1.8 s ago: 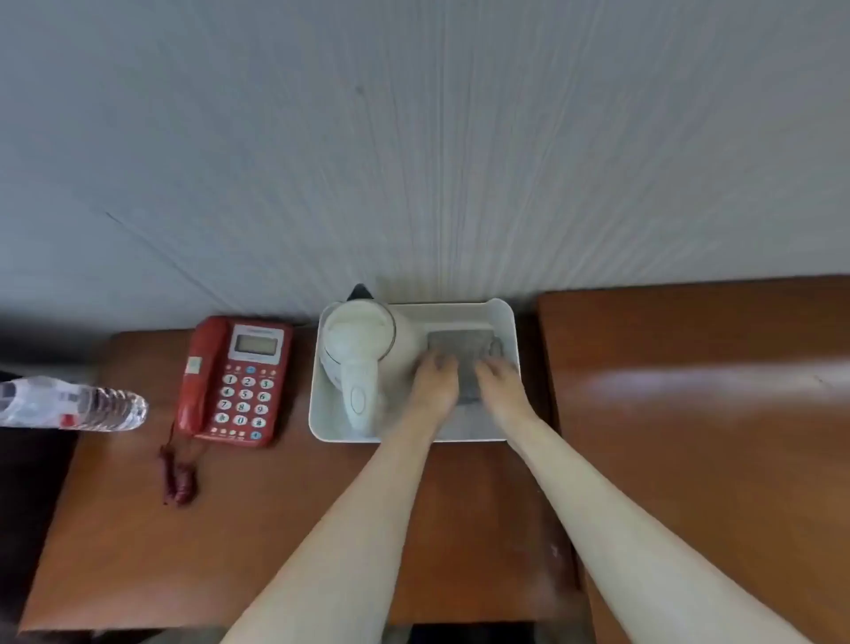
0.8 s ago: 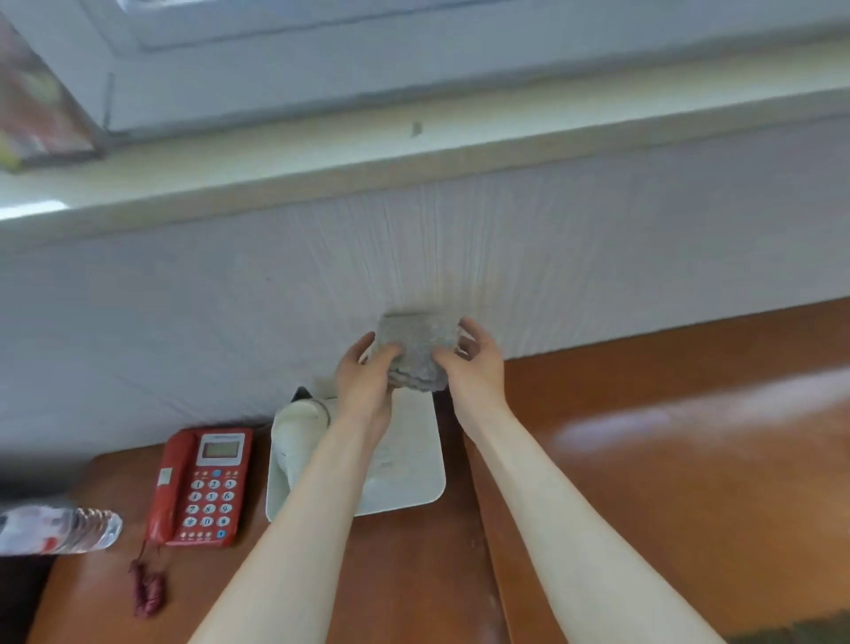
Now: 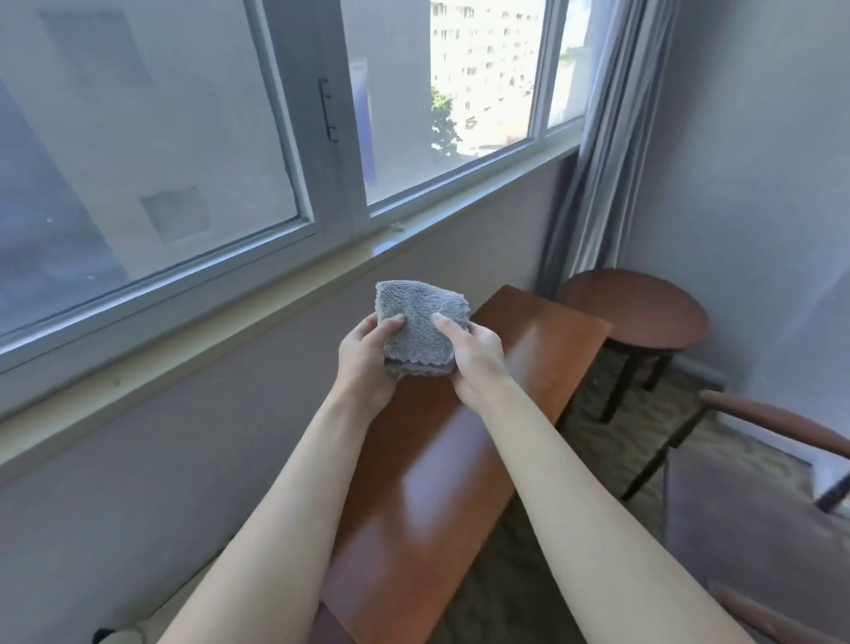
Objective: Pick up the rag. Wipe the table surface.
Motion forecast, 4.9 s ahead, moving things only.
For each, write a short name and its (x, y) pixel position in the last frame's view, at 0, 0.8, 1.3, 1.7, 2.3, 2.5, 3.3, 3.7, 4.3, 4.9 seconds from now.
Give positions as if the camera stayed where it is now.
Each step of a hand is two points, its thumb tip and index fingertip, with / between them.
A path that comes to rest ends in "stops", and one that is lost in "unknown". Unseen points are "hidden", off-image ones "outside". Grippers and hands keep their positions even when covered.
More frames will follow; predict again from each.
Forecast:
gray rag: (421, 327) (564, 298) (550, 297) (541, 324) (535, 334) (516, 328) (493, 352) (573, 352) (534, 359) (462, 353)
left hand: (404, 326)/(406, 317) (548, 296)/(540, 291) (524, 305)/(517, 302) (499, 347)/(489, 333) (482, 358)/(470, 350) (482, 357)/(470, 351) (477, 360)/(466, 351) (480, 361)/(466, 352) (469, 361)/(460, 354) (446, 362)/(439, 352)
right hand: (430, 321)/(428, 322) (571, 294)/(571, 292) (550, 300)/(555, 292) (549, 333)/(544, 321) (521, 343)/(528, 326) (503, 333)/(507, 321) (485, 362)/(480, 348) (558, 355)/(566, 343) (520, 366)/(524, 350) (453, 363)/(449, 348)

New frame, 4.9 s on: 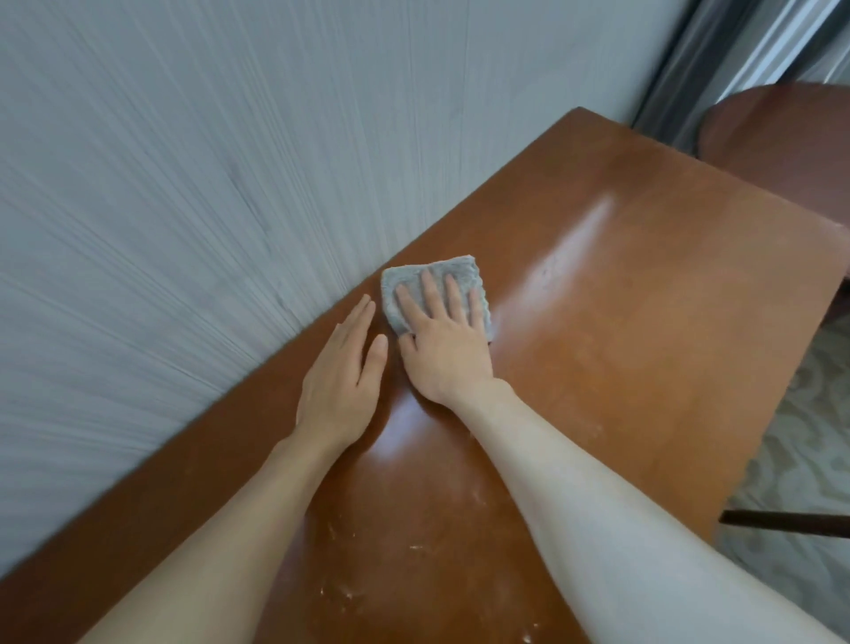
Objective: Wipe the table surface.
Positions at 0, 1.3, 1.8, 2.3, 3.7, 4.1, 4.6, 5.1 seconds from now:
gray rag: (436, 301) (539, 399) (375, 392) (640, 470) (482, 481) (600, 560) (395, 464) (264, 460)
left hand: (378, 338)/(371, 299) (327, 410)/(313, 359) (319, 411)/(315, 361) (328, 416)/(311, 362) (321, 410)/(316, 364) (246, 501)/(252, 424) (202, 511)/(213, 439) (189, 510)/(202, 436)
right hand: (405, 330)/(403, 284) (498, 421)/(506, 367) (338, 425)/(343, 372) (590, 479)/(615, 425) (436, 506)/(446, 440) (545, 558)/(573, 497) (346, 479)/(367, 422) (220, 496)/(226, 433)

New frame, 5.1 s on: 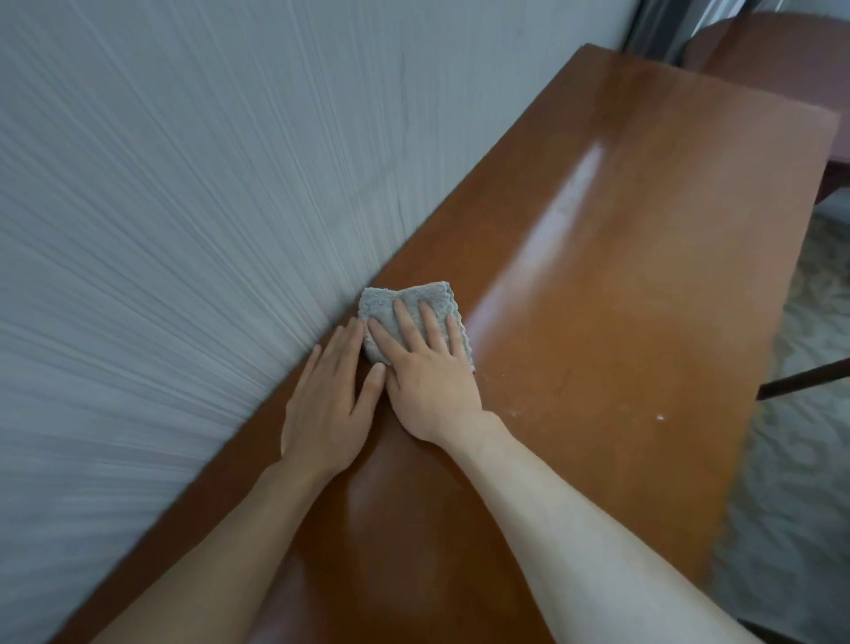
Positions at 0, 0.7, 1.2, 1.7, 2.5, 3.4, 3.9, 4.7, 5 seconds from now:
gray rag: (414, 329) (675, 391) (386, 369) (508, 414) (667, 384) (323, 384) (433, 380) (563, 384) (494, 421)
left hand: (374, 363)/(358, 319) (384, 371)/(368, 328) (349, 376)/(347, 339) (458, 419)/(469, 387) (479, 450)/(483, 418) (278, 454)/(269, 411) (391, 421)/(376, 371) (443, 426)/(429, 375) (442, 427)/(430, 376)
right hand: (386, 361)/(377, 315) (625, 407)/(639, 357) (349, 413)/(347, 360) (468, 439)/(462, 402) (670, 403)/(651, 365) (309, 431)/(300, 379) (428, 429)/(421, 373) (551, 429)/(543, 367) (496, 470)/(478, 412)

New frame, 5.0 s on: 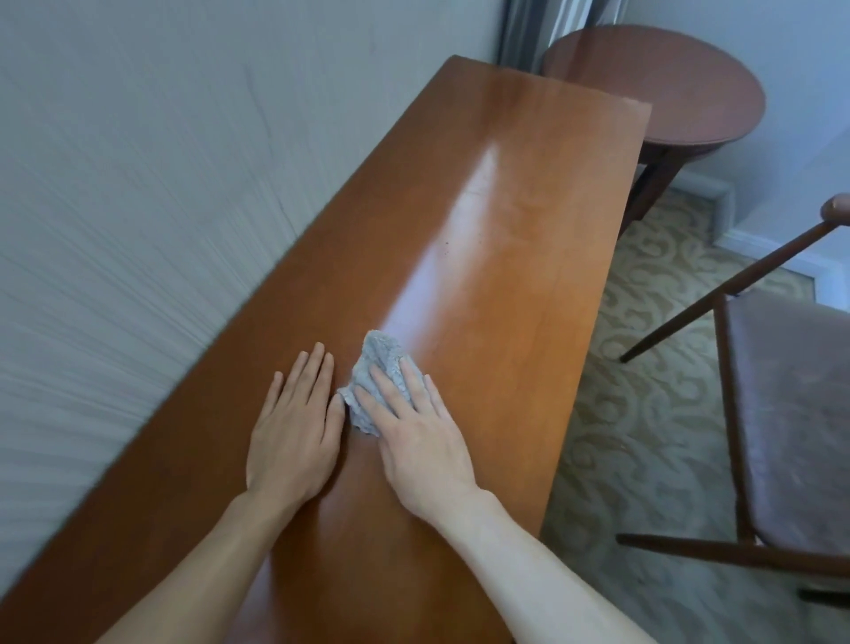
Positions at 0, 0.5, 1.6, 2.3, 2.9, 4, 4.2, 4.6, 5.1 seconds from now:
gray rag: (380, 382) (454, 366) (477, 371) outside (486, 436) (494, 225) (532, 187) (504, 181) (479, 222)
left hand: (332, 395)/(324, 355) (277, 403)/(278, 370) (238, 506)/(228, 461) (288, 556)/(260, 498) (413, 484)/(392, 424) (468, 270)/(446, 246) stops
right hand: (386, 424)/(364, 377) (449, 409)/(438, 358) (478, 412)/(461, 372) outside (504, 502)/(467, 453) (508, 255)/(483, 226) (532, 214)/(518, 186) (509, 209)/(494, 178) (492, 253)/(467, 225)

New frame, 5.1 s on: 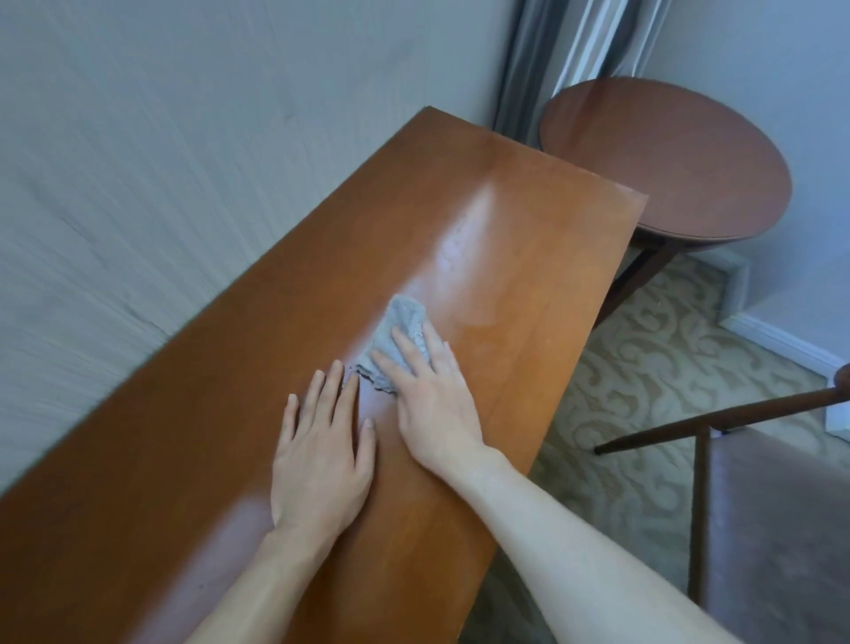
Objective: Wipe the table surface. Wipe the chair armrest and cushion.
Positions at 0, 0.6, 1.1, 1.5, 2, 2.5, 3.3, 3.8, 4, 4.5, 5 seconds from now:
gray rag: (396, 345) (529, 329) (321, 287) (426, 264) (261, 311) (514, 292) (624, 489) hidden hidden hidden hidden
left hand: (363, 420)/(347, 375) (365, 417)/(347, 372) (365, 417)/(350, 383) (365, 417)/(348, 374) (364, 420)/(347, 378) (364, 417)/(348, 373) (485, 461)/(476, 439) unknown
right hand: (406, 388)/(381, 347) (523, 366)/(515, 322) (332, 321)/(304, 292) (420, 298)/(410, 260) (285, 342)/(243, 318) (505, 326)/(500, 290) (650, 499)/(630, 458) unknown

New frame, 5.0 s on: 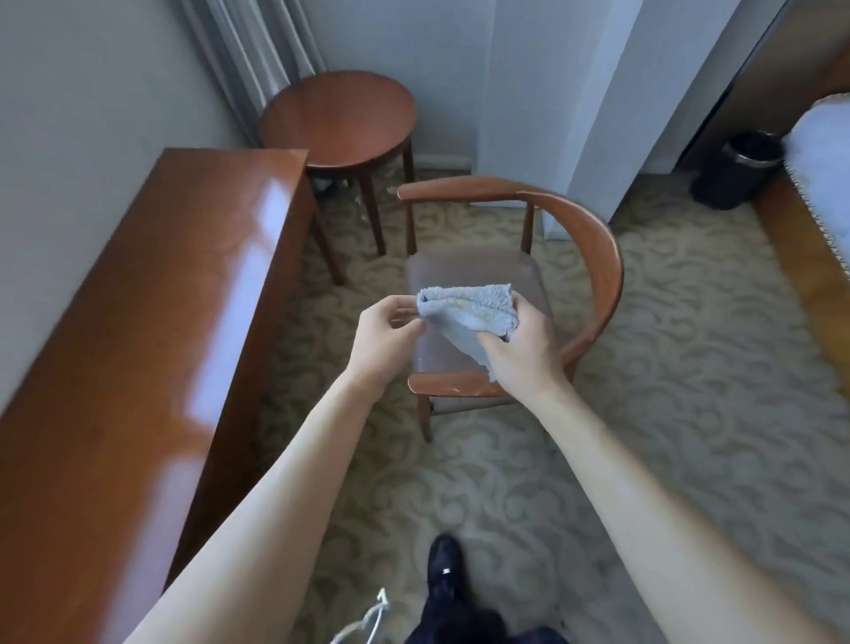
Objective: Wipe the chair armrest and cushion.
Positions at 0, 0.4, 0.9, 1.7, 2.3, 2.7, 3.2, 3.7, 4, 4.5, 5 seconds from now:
gray rag: (469, 323) (436, 368) (481, 373) (527, 362) (491, 365) (578, 331) (584, 312) (643, 272) (635, 261) (599, 259) (560, 282)
left hand: (419, 327)/(428, 310) (405, 358)/(408, 363) (434, 348)/(439, 363) (465, 349)/(456, 375) (465, 347)/(455, 373) (467, 352)/(453, 375) (568, 317)/(563, 314) (636, 258)/(636, 274) (625, 269)/(619, 279) (573, 271)/(571, 273) (540, 299)/(544, 308)
right hand: (484, 332)/(479, 310) (435, 392)/(426, 364) (479, 393)/(473, 368) (524, 373)/(518, 361) (474, 378)/(473, 371) (570, 342)/(566, 349) (608, 299)/(593, 300) (643, 286)/(643, 276) (644, 260)/(653, 262) (627, 239)/(636, 240) (588, 287)/(565, 281)

